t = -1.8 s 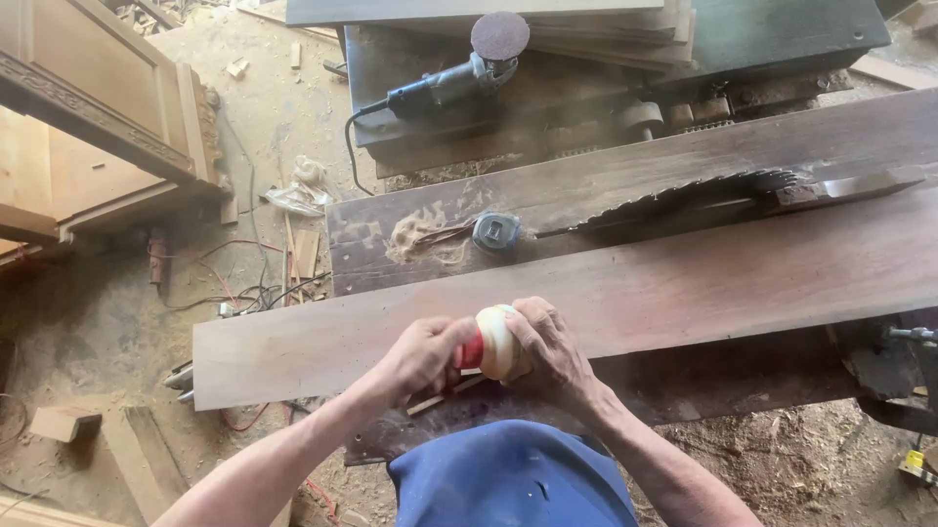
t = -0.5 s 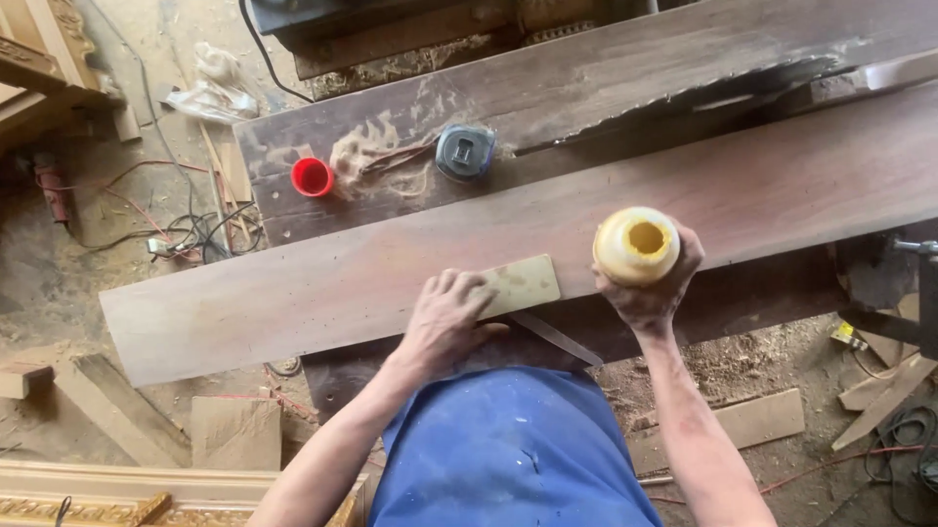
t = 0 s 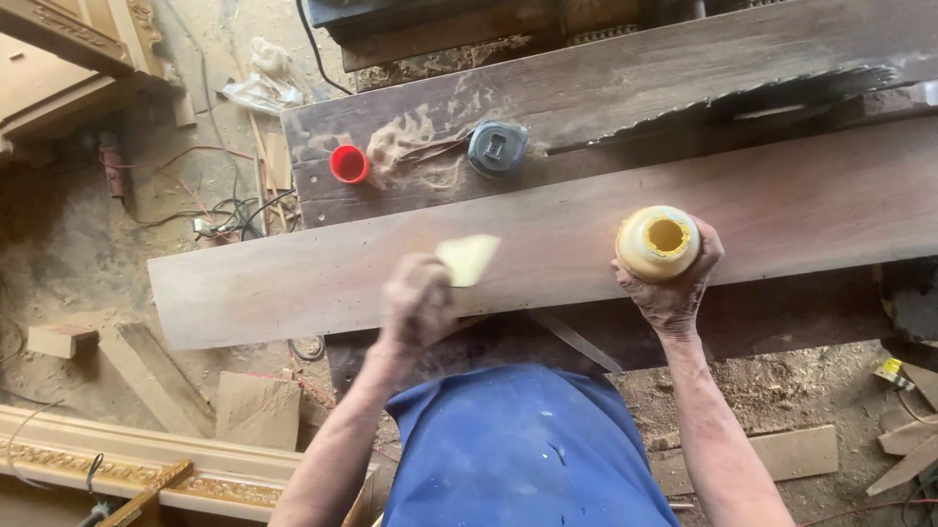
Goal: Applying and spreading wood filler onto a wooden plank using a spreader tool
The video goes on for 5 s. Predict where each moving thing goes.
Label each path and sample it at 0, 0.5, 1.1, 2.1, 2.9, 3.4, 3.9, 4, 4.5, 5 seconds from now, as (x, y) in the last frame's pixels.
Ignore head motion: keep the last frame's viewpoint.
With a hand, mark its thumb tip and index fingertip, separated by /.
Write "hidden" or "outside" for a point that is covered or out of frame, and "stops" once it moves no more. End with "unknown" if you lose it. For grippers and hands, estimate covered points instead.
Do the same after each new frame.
white plastic bottle of yellow filler: (658, 244) (664, 251) (664, 251) (664, 251) (608, 253) (588, 257) (581, 259) (567, 264) (459, 294) (542, 265)
pale rectangular spreader: (466, 259) (372, 297) (446, 265) stops
flat applicator stick: (576, 341) (576, 341) (586, 334) (598, 278) (578, 264) (559, 270) (495, 259) (481, 259) (343, 311) (302, 325)
left hand: (444, 291)/(445, 287) (362, 333)/(373, 316) (454, 280)/(451, 278) (545, 314)/(564, 292) (576, 264)/(586, 272) (556, 268)/(567, 279) (464, 249)/(470, 248) (451, 251)/(456, 250) (327, 322)/(331, 314) (310, 352)/(305, 333)
right hand: (620, 257)/(696, 225) (656, 300)/(712, 283) (592, 350)/(591, 345) (674, 286)/(702, 276) (587, 275)/(631, 226) (569, 283)/(607, 227) (552, 288)/(605, 228) (540, 296)/(592, 231) (442, 334)/(470, 258) (516, 282)/(571, 245)

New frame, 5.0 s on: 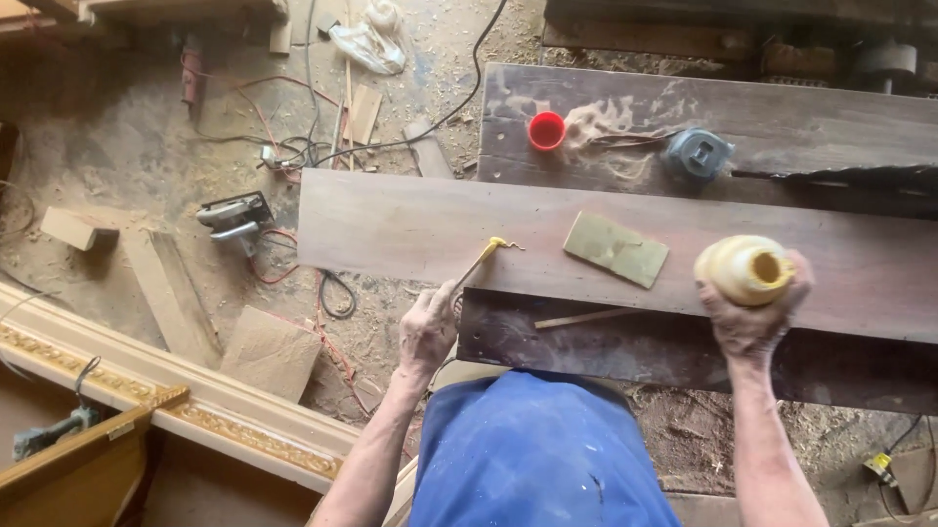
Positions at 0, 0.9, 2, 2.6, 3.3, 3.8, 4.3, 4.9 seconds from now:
white plastic bottle of yellow filler: (746, 271) (780, 265) stops
pale rectangular spreader: (616, 249) (616, 249) (650, 243) (688, 258) (548, 316) (556, 281) (495, 238) (547, 225)
flat applicator stick: (472, 269) (509, 285) (518, 298) (523, 335) (591, 326) stops
left hand: (449, 299)/(452, 280) (505, 306)/(505, 281) (512, 321)/(520, 324) (516, 364)/(521, 338) (552, 320)/(550, 315) (551, 312)/(552, 275) (499, 246)/(492, 232) (552, 232)/(552, 228)
right hand: (706, 281)/(792, 258) (736, 285)/(849, 259) (659, 280)/(674, 245) (728, 277)/(673, 256) (624, 304)/(600, 310) (638, 281)/(641, 271) (642, 277)/(645, 269) (646, 270)/(650, 269)

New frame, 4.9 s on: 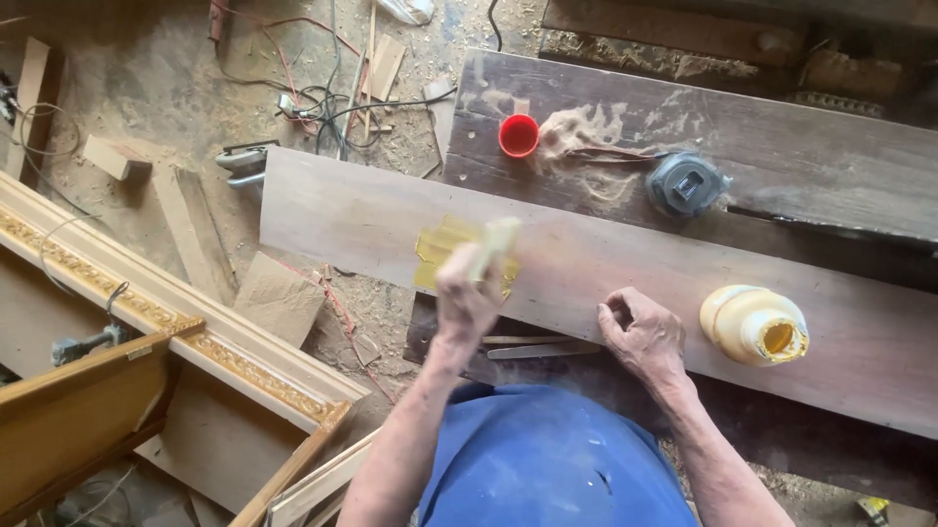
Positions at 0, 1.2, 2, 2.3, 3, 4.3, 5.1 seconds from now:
pale rectangular spreader: (494, 249) (444, 226) (502, 279) (430, 277) (504, 315) (406, 278) (397, 318)
left hand: (495, 259)/(498, 254) (451, 225)/(453, 217) (500, 294)/(496, 277) (432, 298)/(429, 280) (490, 341)/(490, 311) (407, 289)/(406, 279) (397, 331)/(393, 322)
right hand: (602, 306)/(607, 305) (603, 308)/(609, 304) (603, 305)/(610, 301) (605, 304)/(611, 301) (609, 301)/(616, 298) (611, 300)/(620, 299) (571, 332)/(590, 304)

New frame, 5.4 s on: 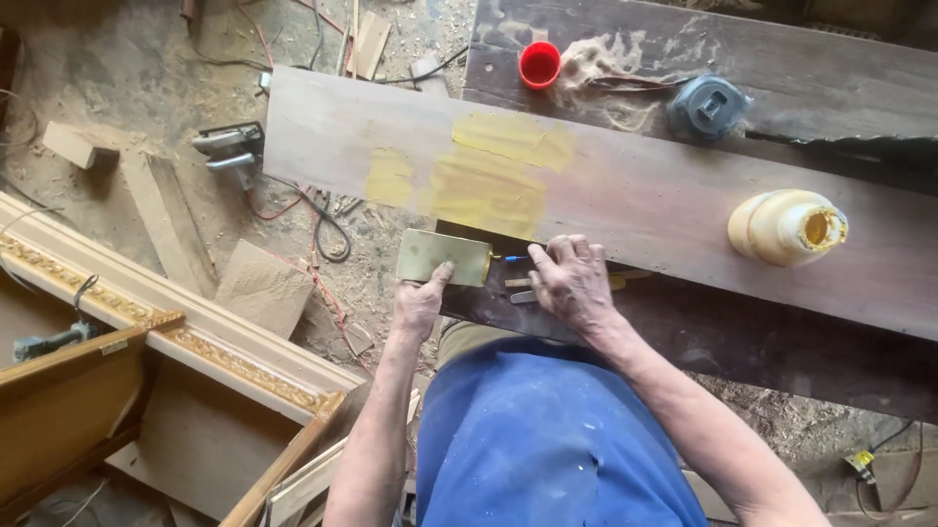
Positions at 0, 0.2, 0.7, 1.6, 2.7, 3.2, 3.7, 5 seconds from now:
pale rectangular spreader: (444, 259) (456, 255) (502, 201) (602, 256) (544, 235) (453, 204) (369, 135) (591, 141)
flat applicator stick: (564, 291) (564, 291) (608, 320) (714, 326) stops
thin wooden stick: (557, 280) (560, 283) (602, 310) (706, 315) stops
blue pen: (516, 259) (528, 270) (601, 307) (720, 311) stops
left hand: (456, 261)/(446, 250) (461, 264)/(455, 249) (511, 215)/(509, 207) (582, 279)/(599, 247) (542, 258)/(545, 235) (487, 215)/(470, 225) (385, 148)/(371, 145) (601, 152)/(598, 160)
right hand: (536, 274)/(534, 251) (543, 271)/(543, 272) (596, 320)/(607, 297) (723, 325)/(735, 315) (733, 327)/(744, 317) stops

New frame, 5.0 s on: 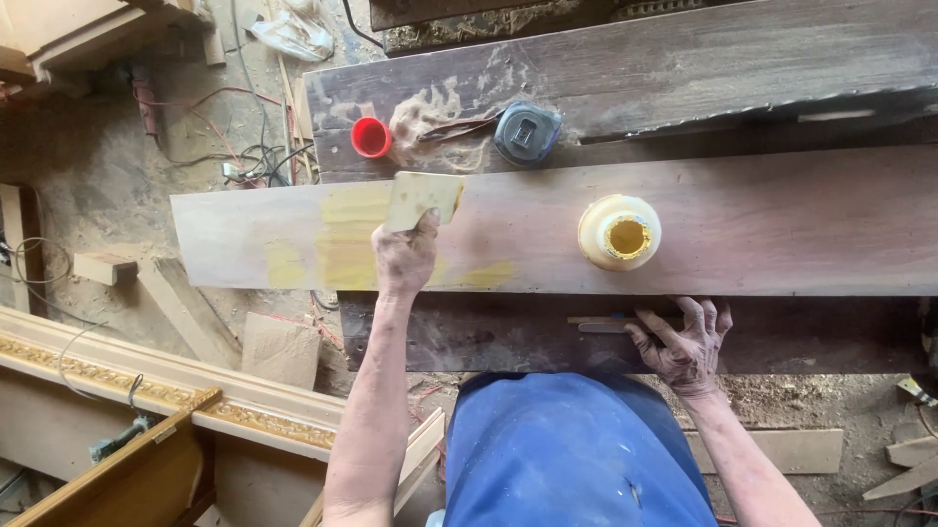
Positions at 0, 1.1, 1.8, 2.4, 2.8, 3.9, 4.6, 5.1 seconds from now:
pale rectangular spreader: (425, 201) (494, 227) (491, 224) (510, 314) (510, 335) (504, 320) (567, 323) (427, 346)
left hand: (437, 208)/(439, 214) (478, 229)/(493, 210) (484, 243)/(477, 212) (507, 315)/(519, 292) (494, 331)/(515, 320) (485, 324)/(499, 307) (548, 341)/(552, 308) (423, 343)/(424, 329)

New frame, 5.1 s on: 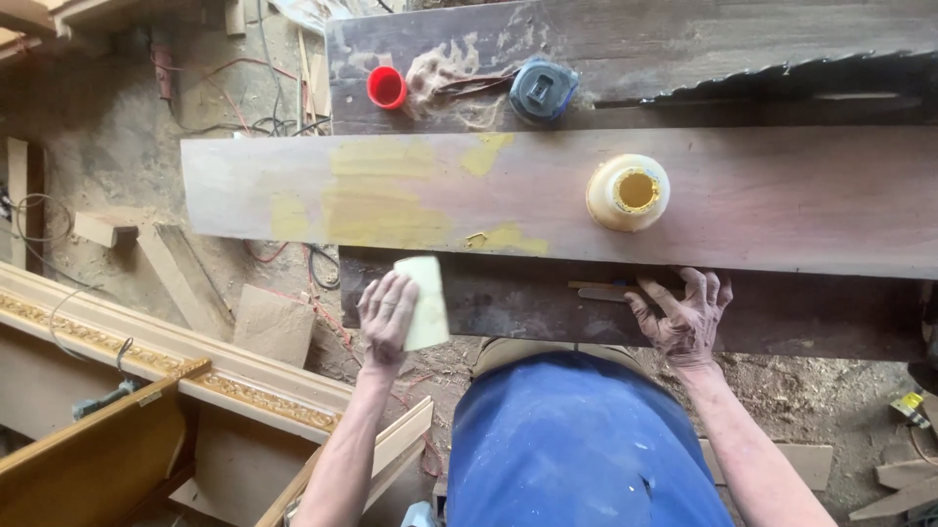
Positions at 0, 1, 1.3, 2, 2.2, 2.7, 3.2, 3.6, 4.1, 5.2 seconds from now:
pale rectangular spreader: (422, 302) (529, 265) (491, 258) (438, 260) (418, 269) (436, 227) (368, 211) (321, 222) (349, 209) (414, 253)
flat applicator stick: (619, 296) (668, 292) (663, 292) (650, 290) stops
thin wooden stick: (607, 285) (622, 277) (633, 280) (661, 288) stops
left hand: (418, 298)/(421, 284) (510, 283)/(515, 253) (470, 263)/(481, 244) (416, 258)/(438, 244) (394, 265)/(419, 252) (436, 238)/(443, 242) (369, 226)/(372, 232) (329, 231)/(329, 244) (358, 224)/(360, 229) (412, 261)/(416, 243)
right hand: (631, 292)/(642, 281) (631, 286)/(633, 280) (638, 287)/(640, 282) (591, 246)/(651, 237) (575, 262)/(590, 264) (543, 282)/(547, 276) stops

